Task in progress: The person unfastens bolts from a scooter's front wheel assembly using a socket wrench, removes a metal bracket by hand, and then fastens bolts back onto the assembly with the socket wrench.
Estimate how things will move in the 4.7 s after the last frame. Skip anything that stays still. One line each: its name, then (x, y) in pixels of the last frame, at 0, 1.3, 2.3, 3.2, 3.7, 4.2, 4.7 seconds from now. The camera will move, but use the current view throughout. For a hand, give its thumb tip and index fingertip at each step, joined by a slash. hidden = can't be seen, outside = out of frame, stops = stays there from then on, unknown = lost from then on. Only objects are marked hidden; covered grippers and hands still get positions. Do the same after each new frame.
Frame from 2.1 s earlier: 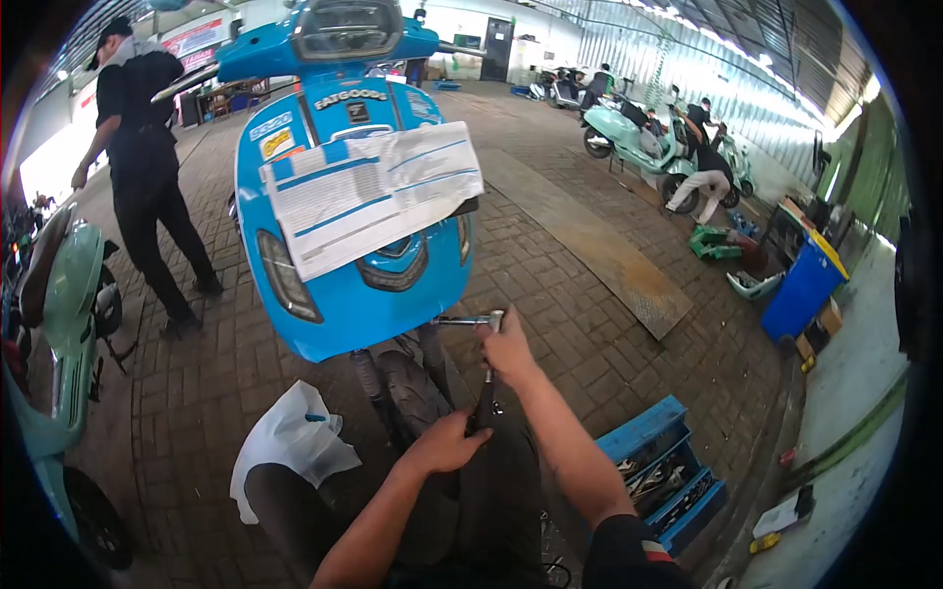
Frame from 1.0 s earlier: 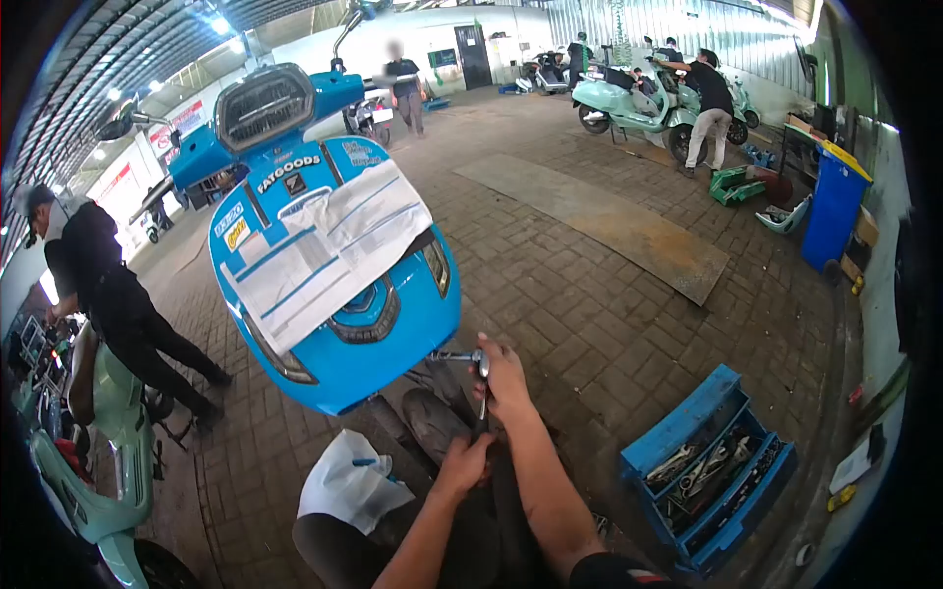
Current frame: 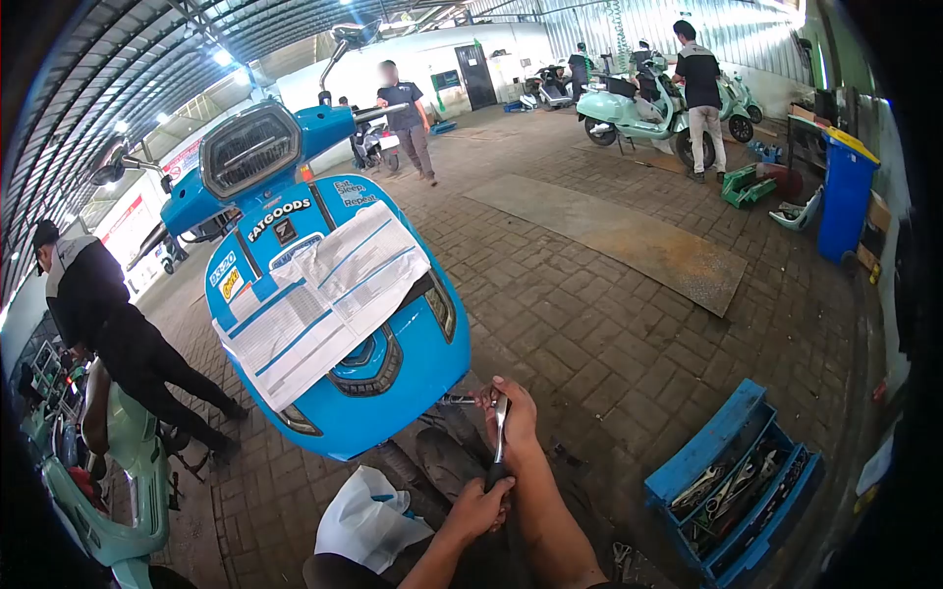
left hand: (512, 479)/(501, 498) (512, 470)/(505, 493) (511, 469)/(516, 476) (511, 481)/(500, 481) (511, 491)/(497, 486) (491, 480)/(473, 471) (520, 483)/(503, 477)
right hand: (498, 380)/(498, 397) (498, 378)/(500, 396) (487, 386)/(495, 404) (480, 385)/(484, 402) (491, 384)/(497, 401) (498, 374)/(493, 390) (485, 393)/(494, 408)

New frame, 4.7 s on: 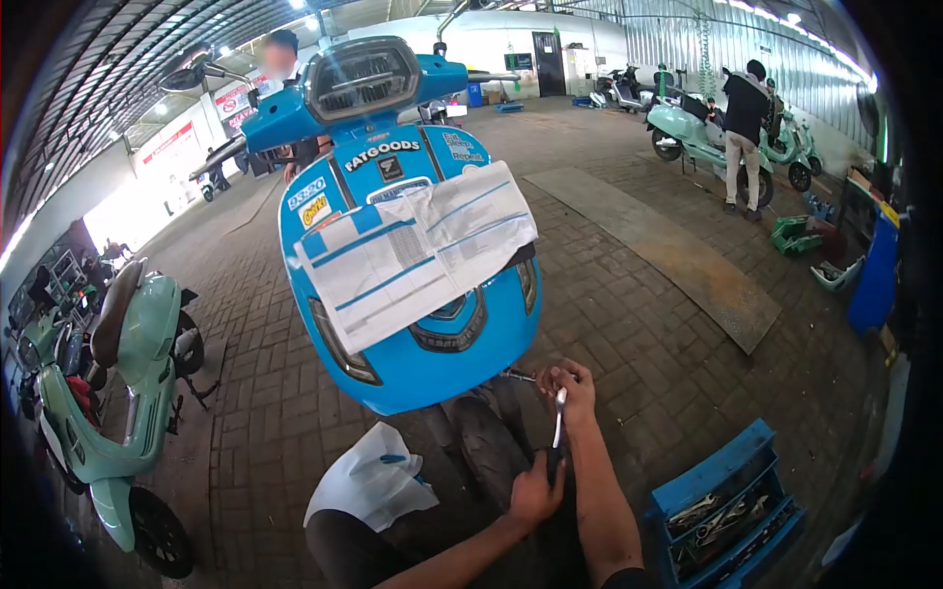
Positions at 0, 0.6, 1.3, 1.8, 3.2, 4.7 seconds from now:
ratchet socket wrench with dark handle: (558, 424) (547, 419) (544, 398) (561, 424) (551, 413) (552, 405)
left hand: (560, 466)/(542, 458) (536, 470)/(517, 446) (529, 447)/(512, 434) (566, 471)/(550, 457) (542, 472)/(523, 450) (547, 460)/(522, 445)
right hand: (552, 371)/(557, 387) (565, 360)/(563, 377) (568, 346)/(564, 362) (555, 367)/(562, 388) (568, 354)/(565, 368) (568, 350)/(567, 367)

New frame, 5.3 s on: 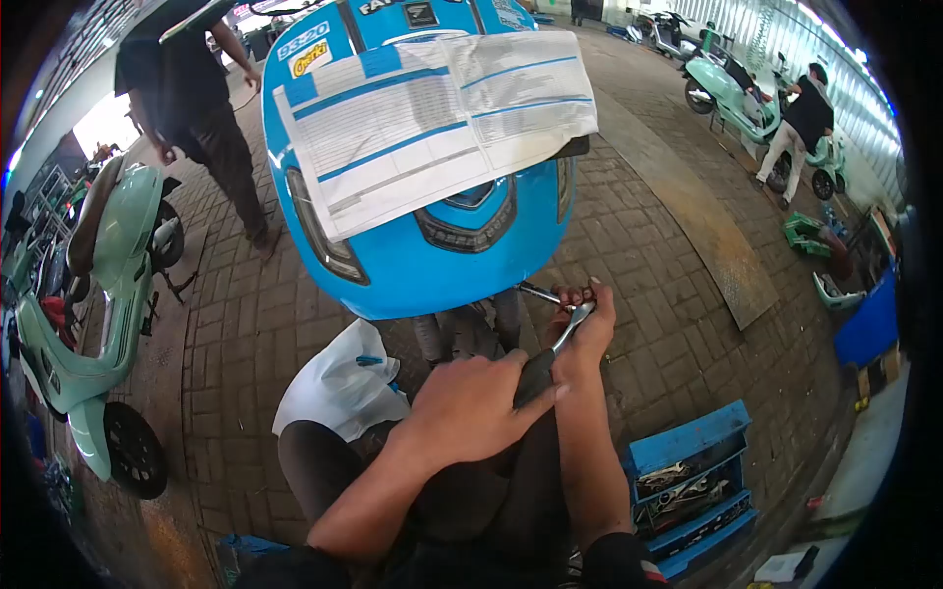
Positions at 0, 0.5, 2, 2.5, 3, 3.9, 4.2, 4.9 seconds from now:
ratchet socket wrench with dark handle: (566, 334) (565, 352) (592, 344) (568, 338) (580, 355) (583, 350) (557, 348) (586, 336)
left hand: (551, 399)/(519, 365) (557, 417)/(532, 402) (575, 299)/(558, 298) (569, 426)/(569, 376) (563, 429)/(565, 352) (580, 437)/(580, 377) (538, 410)/(555, 413) (581, 306)/(589, 294)
right hand: (597, 279)/(589, 296) (564, 304)/(569, 312) (572, 322)/(574, 314) (570, 322)/(574, 321) (572, 338)/(588, 310) (565, 333)/(578, 319) (569, 318)/(571, 321) (541, 360)/(543, 344)

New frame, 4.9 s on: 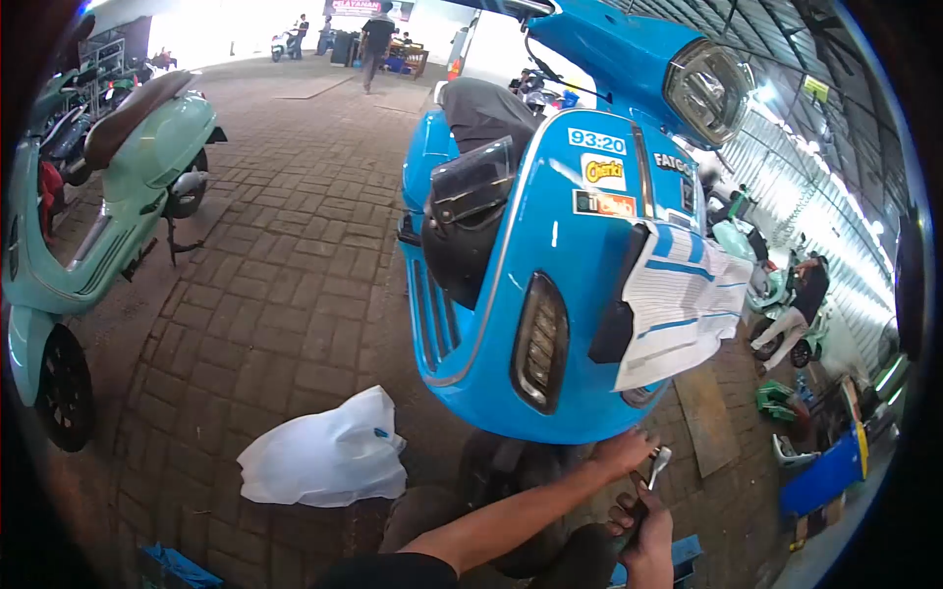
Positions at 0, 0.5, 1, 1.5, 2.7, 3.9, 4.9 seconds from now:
ratchet socket wrench with dark handle: (654, 474) (654, 476) (645, 479) (644, 472) (634, 487) stops
left hand: (640, 448)/(648, 440) (644, 456)/(647, 450) (645, 454)/(653, 447) (646, 460)/(655, 444) (640, 462)/(642, 449) (639, 454)/(640, 444) (673, 460)/(659, 454)
right hand: (640, 491)/(636, 478) (632, 495)/(639, 492) (607, 509)/(632, 478) (615, 492)/(626, 478) (604, 507)/(619, 497) (616, 520)/(616, 496) (602, 513)/(615, 495)

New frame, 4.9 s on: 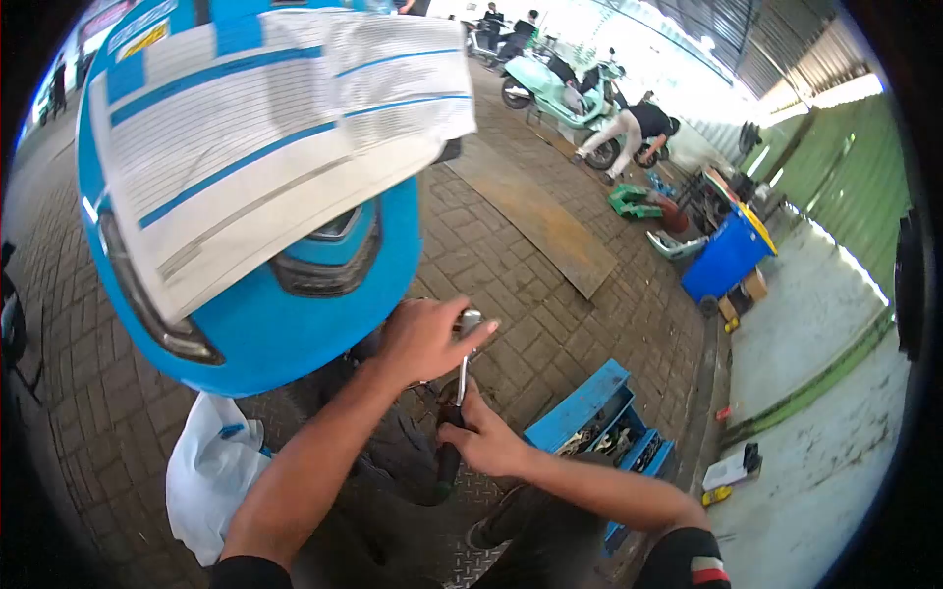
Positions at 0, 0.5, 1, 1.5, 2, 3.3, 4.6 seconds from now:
ratchet socket wrench with dark handle: (463, 375) (466, 371) (464, 372) (468, 375) (470, 331) (453, 376) (462, 348)
left hand: (486, 327)/(467, 323) (484, 335)/(458, 334) (486, 320)/(452, 326) (487, 326)/(455, 332) (485, 330)/(455, 326) (484, 326)/(449, 332) (489, 323)/(459, 328)
right hand: (433, 427)/(441, 394) (449, 388)/(451, 372) (437, 411)/(449, 378) (444, 404)/(446, 398) (457, 348)/(456, 338) (408, 432)/(392, 412) (453, 385)/(453, 360)

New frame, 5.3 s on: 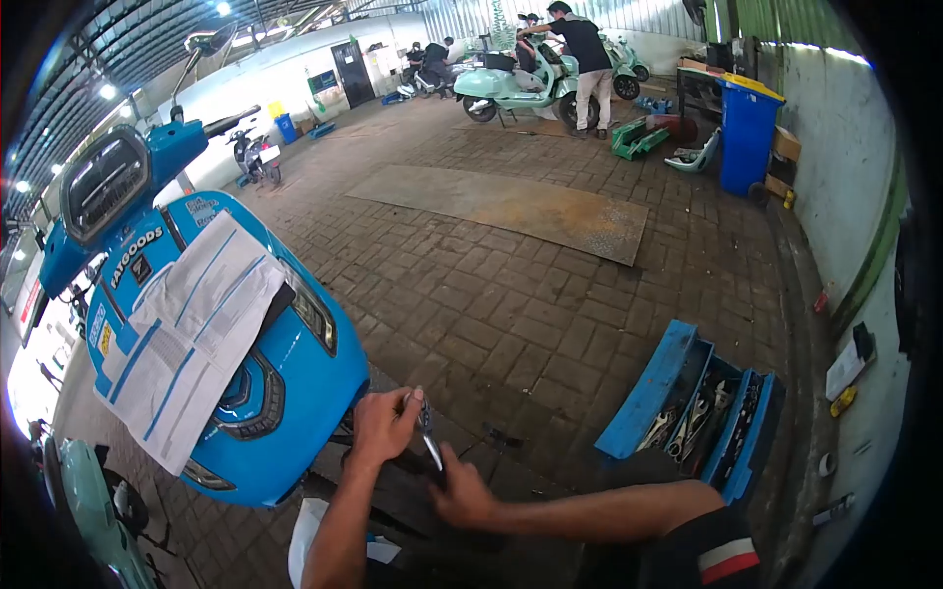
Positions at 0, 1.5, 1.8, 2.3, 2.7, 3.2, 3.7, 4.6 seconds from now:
ratchet socket wrench with dark handle: (429, 436) (419, 369) (407, 366) (398, 454) (430, 465) (442, 440) (464, 442) (431, 451)
left hand: (420, 393)/(413, 407) (423, 401)/(406, 407) (426, 406)/(404, 414) (401, 394)/(402, 410) (423, 428)/(409, 426) (423, 415)/(409, 421) (480, 402)/(461, 399) (449, 411)/(428, 404)
right hand: (429, 483)/(439, 452) (425, 341)/(404, 340) (405, 324)/(382, 339) (369, 510)/(382, 467) (433, 507)/(422, 465) (465, 468)/(438, 441) (442, 504)/(432, 455) (397, 502)/(398, 487)

